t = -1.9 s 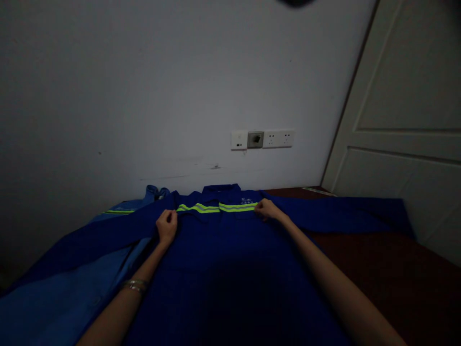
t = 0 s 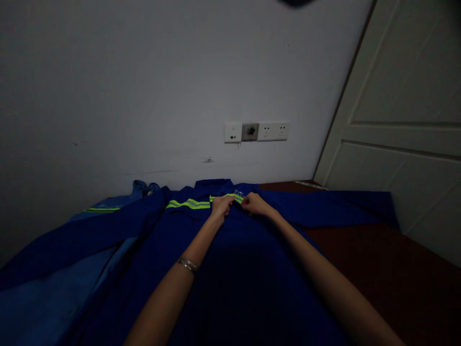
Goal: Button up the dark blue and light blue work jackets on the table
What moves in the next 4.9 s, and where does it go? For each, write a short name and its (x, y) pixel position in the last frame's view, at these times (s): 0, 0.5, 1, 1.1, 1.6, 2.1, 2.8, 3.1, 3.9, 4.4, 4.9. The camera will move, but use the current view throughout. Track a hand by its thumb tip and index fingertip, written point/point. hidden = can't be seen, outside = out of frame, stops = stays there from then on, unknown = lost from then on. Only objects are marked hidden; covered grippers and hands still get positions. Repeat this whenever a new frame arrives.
left hand: (236, 196)/(230, 203) (226, 190)/(229, 196) (243, 210)/(243, 209) (241, 208)/(242, 210) (241, 204)/(239, 212) (236, 209)/(234, 211) (227, 198)/(234, 202) (237, 207)/(239, 207) (240, 209)/(243, 211) (239, 210)/(243, 213) (226, 196)/(225, 198)
right hand: (244, 208)/(242, 210) (243, 202)/(245, 207) (243, 200)/(247, 207) (243, 201)/(246, 207) (244, 208)/(242, 207) (246, 208)/(243, 207) (242, 203)/(243, 206) (243, 201)/(244, 205) (243, 202)/(243, 205) (245, 199)/(245, 201) (244, 195)/(242, 196)

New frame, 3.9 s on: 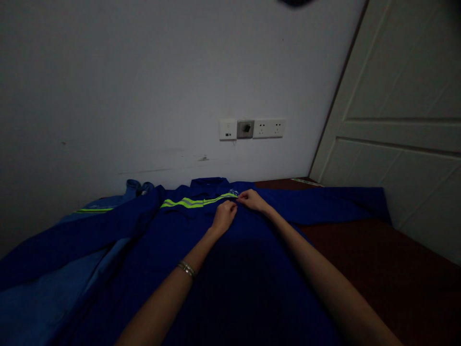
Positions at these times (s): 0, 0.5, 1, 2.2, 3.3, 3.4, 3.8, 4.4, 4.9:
dark blue work jacket with neon stripes: (210, 253) (210, 252) (213, 255) (211, 262) stops
left hand: (235, 208)/(239, 209) (235, 209)/(238, 211) (221, 194)/(220, 197) (207, 238)/(205, 241) (209, 233)/(203, 239) (208, 232)/(203, 238) (203, 231)/(206, 234) (209, 238)/(210, 236) (207, 236)/(211, 236)
right hand: (238, 200)/(239, 203) (240, 197)/(240, 199) (239, 193)/(238, 194) (212, 233)/(212, 233) (211, 230)/(209, 232) (210, 231)/(209, 232) (204, 241)/(210, 233) (216, 235)/(213, 233) (216, 236)/(212, 232)

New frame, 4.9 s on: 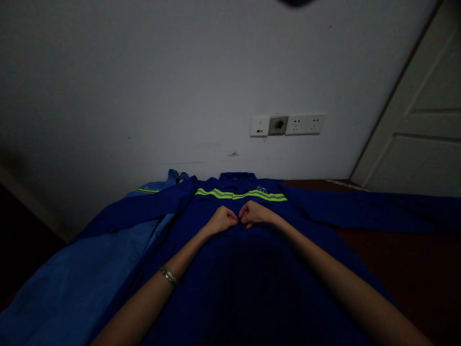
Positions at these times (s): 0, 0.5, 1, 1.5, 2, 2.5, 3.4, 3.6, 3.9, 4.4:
dark blue work jacket with neon stripes: (239, 246) (240, 246) (238, 246) (239, 245) (238, 243) (238, 250) (239, 256) (239, 253) (239, 251) (241, 247)
left hand: (236, 222)/(239, 223) (235, 223)/(237, 223) (232, 214)/(232, 209) (236, 214)/(234, 204) (234, 209)/(233, 200) (230, 212)/(235, 206) (235, 246)/(235, 248) (236, 246)/(234, 249) (235, 246)/(232, 251) (235, 244)/(230, 248)
right hand: (244, 223)/(240, 219) (244, 222)/(245, 224) (245, 212)/(249, 215) (248, 222)/(249, 209) (248, 214)/(250, 203) (245, 234)/(239, 234) (241, 241)/(236, 239) stops

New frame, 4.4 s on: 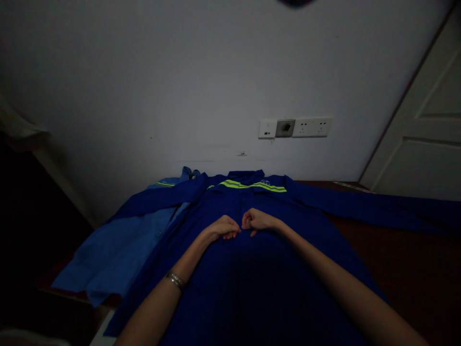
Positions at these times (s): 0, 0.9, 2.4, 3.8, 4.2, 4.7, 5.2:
left hand: (241, 231)/(236, 235) (238, 231)/(237, 234) (244, 233)/(245, 231) (243, 232)/(244, 232) (244, 232)/(245, 231) (242, 229)/(243, 230) (241, 222)/(239, 224)

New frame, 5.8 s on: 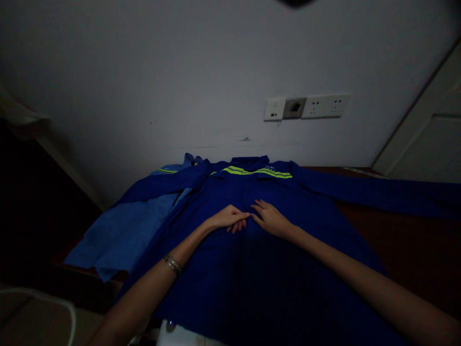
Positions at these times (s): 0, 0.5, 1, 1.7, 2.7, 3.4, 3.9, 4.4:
dark blue work jacket with neon stripes: (249, 220) (247, 218) (246, 215) (246, 208) stops
left hand: (250, 214)/(245, 228) (251, 226)/(242, 230) (246, 208)/(240, 211) (246, 207)/(239, 212) (245, 197)/(241, 205) (241, 200)/(235, 209) (242, 211)/(234, 216) (241, 216)/(233, 217)
right hand: (252, 215)/(251, 207) (251, 214)/(249, 203) (250, 202)/(247, 193) (250, 202)/(247, 194) (237, 218)/(235, 215) (236, 215)/(239, 212) stops

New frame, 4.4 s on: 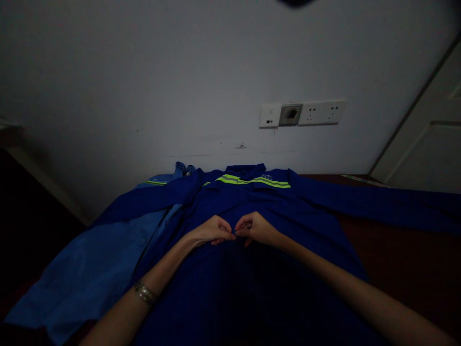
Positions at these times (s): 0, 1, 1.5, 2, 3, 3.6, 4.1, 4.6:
dark blue work jacket with neon stripes: (241, 228) (240, 235) (240, 238) (240, 239) (241, 241) (241, 239) (241, 242) (241, 244)
left hand: (238, 239)/(229, 240) (238, 246)/(231, 247) (234, 252)/(232, 244) (241, 267)/(244, 256) (232, 244)/(237, 245) (226, 239)/(229, 239) (242, 277)/(234, 281) (232, 255)/(232, 256)
right hand: (235, 236)/(235, 233) (237, 237)/(236, 235) (238, 241)/(232, 241) (230, 245)/(234, 248) (240, 240)/(238, 243) (247, 237)/(246, 239) (246, 225)/(245, 227) (241, 246)/(242, 245)

